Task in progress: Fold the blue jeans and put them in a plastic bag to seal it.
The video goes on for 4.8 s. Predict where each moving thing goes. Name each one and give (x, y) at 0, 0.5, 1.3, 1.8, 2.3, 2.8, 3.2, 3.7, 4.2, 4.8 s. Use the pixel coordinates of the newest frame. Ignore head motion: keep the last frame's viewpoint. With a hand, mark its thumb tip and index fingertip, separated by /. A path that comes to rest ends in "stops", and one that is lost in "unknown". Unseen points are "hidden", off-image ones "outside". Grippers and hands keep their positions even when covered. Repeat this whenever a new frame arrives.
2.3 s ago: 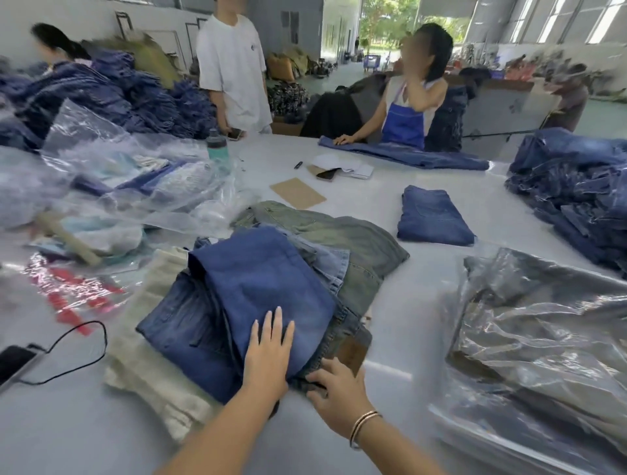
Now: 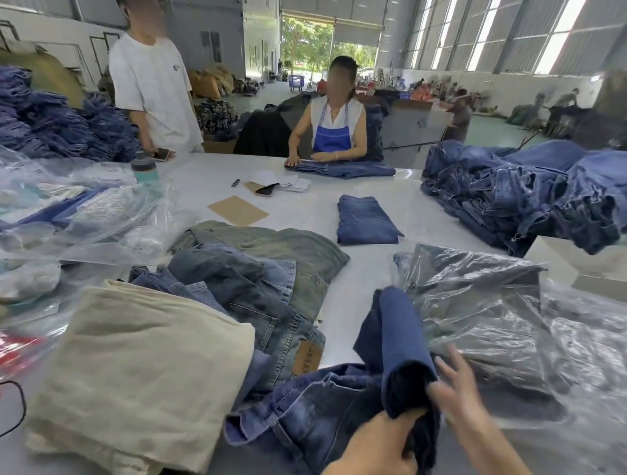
blue jeans: (353, 392) (362, 398) (374, 412) (368, 418) (368, 421) (333, 411) (308, 416) (277, 414) stops
left hand: (418, 444)/(425, 405) (346, 441)/(364, 400) (281, 449)/(257, 415) outside outside (204, 399)/(193, 376) (153, 364)/(135, 336) (339, 465)/(334, 443) outside/(316, 451) outside/(318, 433)

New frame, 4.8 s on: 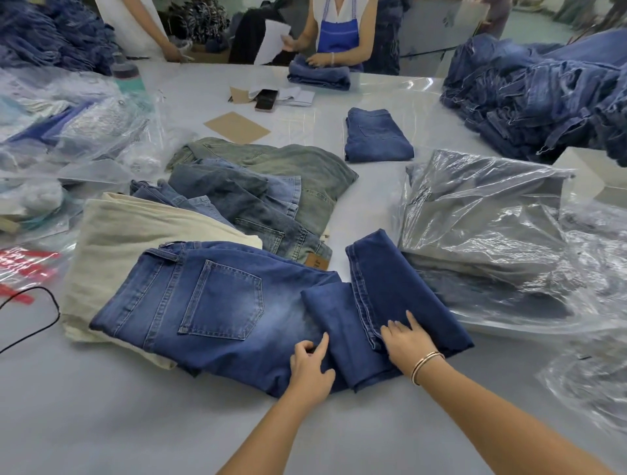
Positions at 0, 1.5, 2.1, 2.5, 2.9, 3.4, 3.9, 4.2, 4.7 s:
blue jeans: (289, 313) (281, 316) (298, 308) (307, 317) (316, 326) (328, 337) (328, 351) (314, 358) (307, 369)
left hand: (331, 366)/(324, 329) (329, 371)/(325, 333) (329, 347)/(315, 326) unknown
right hand: (390, 340)/(383, 329) (371, 344)/(380, 329) (476, 278)/(465, 266) unknown

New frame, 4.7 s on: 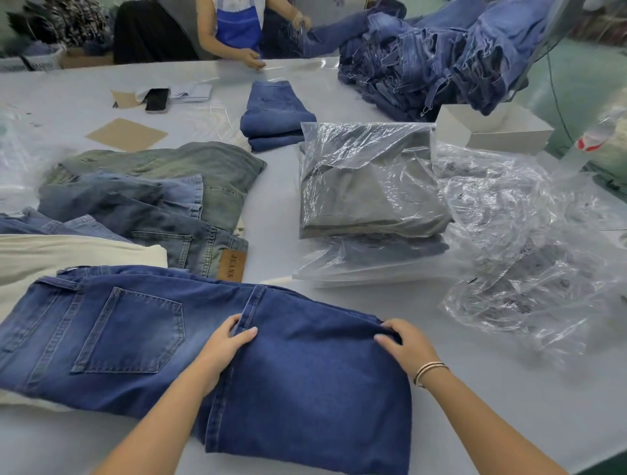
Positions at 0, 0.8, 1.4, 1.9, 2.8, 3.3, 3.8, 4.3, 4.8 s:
blue jeans: (230, 362) (244, 360) (243, 352) (245, 366) (322, 358) (340, 360) (328, 350) (317, 343) (317, 343)
left hand: (258, 327)/(256, 316) (292, 341)/(283, 322) (246, 353)/(242, 327) (101, 309)/(48, 286) (350, 312)/(348, 289) (264, 331)/(247, 321) (258, 317)/(242, 307) (325, 330)/(315, 303) (327, 327)/(314, 300)
right hand: (377, 338)/(378, 329) (393, 296)/(405, 301) (305, 372)/(311, 335) (255, 383)/(262, 343) (401, 309)/(362, 319) (414, 350)/(413, 346) (400, 317)/(403, 313) (490, 259)/(474, 247) (466, 245)/(472, 256)

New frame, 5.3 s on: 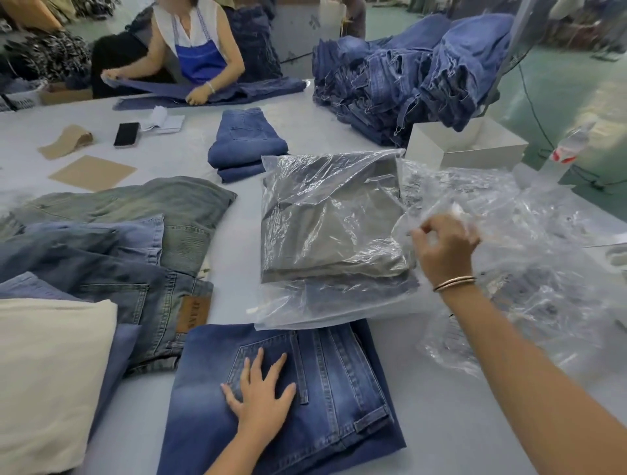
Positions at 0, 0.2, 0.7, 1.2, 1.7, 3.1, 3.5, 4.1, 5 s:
clear plastic bag: (465, 215) (379, 247) (238, 378) (217, 383) (145, 325) (97, 379) (94, 375) (87, 394) (66, 402)
left hand: (290, 377)/(284, 352) (261, 347)/(285, 347) (162, 422)/(169, 387) (134, 395)/(147, 374) (190, 369)/(182, 385) outside outside (162, 437)/(165, 430) (189, 374)/(197, 377)
right hand: (420, 229)/(422, 235) (305, 298)/(310, 307) (287, 378)/(291, 350) (326, 344)/(324, 340) (256, 390)/(251, 396) (229, 357)/(227, 367) (235, 343)/(232, 351) (210, 362)/(210, 374) (217, 344)/(202, 364)

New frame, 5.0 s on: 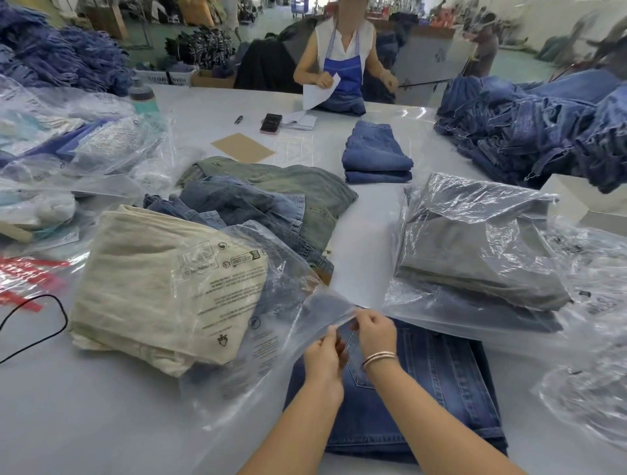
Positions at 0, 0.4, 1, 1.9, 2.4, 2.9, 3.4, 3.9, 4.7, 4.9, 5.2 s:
blue jeans: (397, 392) (397, 392) (397, 392) (381, 380) (382, 372) (365, 374) (362, 345) (364, 343) (342, 350) (343, 348) (346, 344)
clear plastic bag: (255, 313) (306, 290) (299, 285) (239, 233) (245, 249) (254, 257) (274, 258) (287, 250) (299, 244) stops
left hand: (332, 329)/(342, 334) (267, 375)/(274, 378) (328, 342)/(325, 328) (299, 256)/(304, 249) (283, 289)/(282, 294) (314, 296)/(329, 278) (234, 336)/(247, 311) (273, 341)/(283, 325) (255, 299)/(255, 302) (266, 300)/(267, 298) (268, 302)/(272, 306)
right hand: (358, 314)/(347, 325) (425, 268)/(419, 271) (351, 302)/(357, 313) (351, 341)/(368, 307) (345, 353)/(359, 333) (340, 332)/(333, 322) (362, 296)/(357, 285) (364, 283)/(366, 271) (368, 323)/(375, 294) (320, 351)/(311, 340) (281, 324)/(297, 308)

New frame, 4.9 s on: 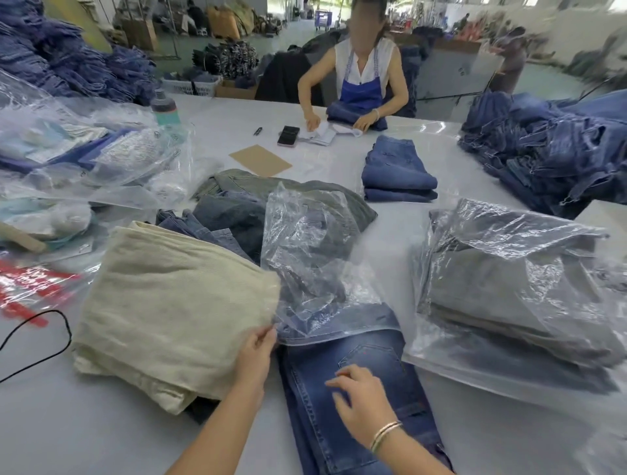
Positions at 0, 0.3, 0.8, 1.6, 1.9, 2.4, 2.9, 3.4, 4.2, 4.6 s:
blue jeans: (358, 392) (362, 386) (360, 381) (362, 383) (366, 382) (361, 382) (358, 378) (350, 380) (341, 382) (347, 395)
clear plastic bag: (318, 269) (317, 269) (318, 266) (313, 269) (315, 267) (304, 266) (302, 262) (296, 260) (300, 283) (303, 287)
left hand: (276, 330)/(277, 327) (278, 333)/(282, 337) (292, 317)/(298, 319) (313, 342)/(298, 310) (324, 329)/(326, 315) (294, 352)/(286, 336) (283, 327)/(291, 340) (269, 342)/(264, 316) (284, 355)/(254, 352) (296, 362)/(264, 347)
right hand: (333, 393)/(323, 380) (291, 358)/(308, 340) (307, 338)/(310, 322) (340, 336)/(336, 322) (341, 333)/(339, 317) (319, 331)/(316, 320) (297, 351)/(326, 319) (280, 376)/(304, 328) (392, 397)/(381, 378) (380, 367)/(382, 367)

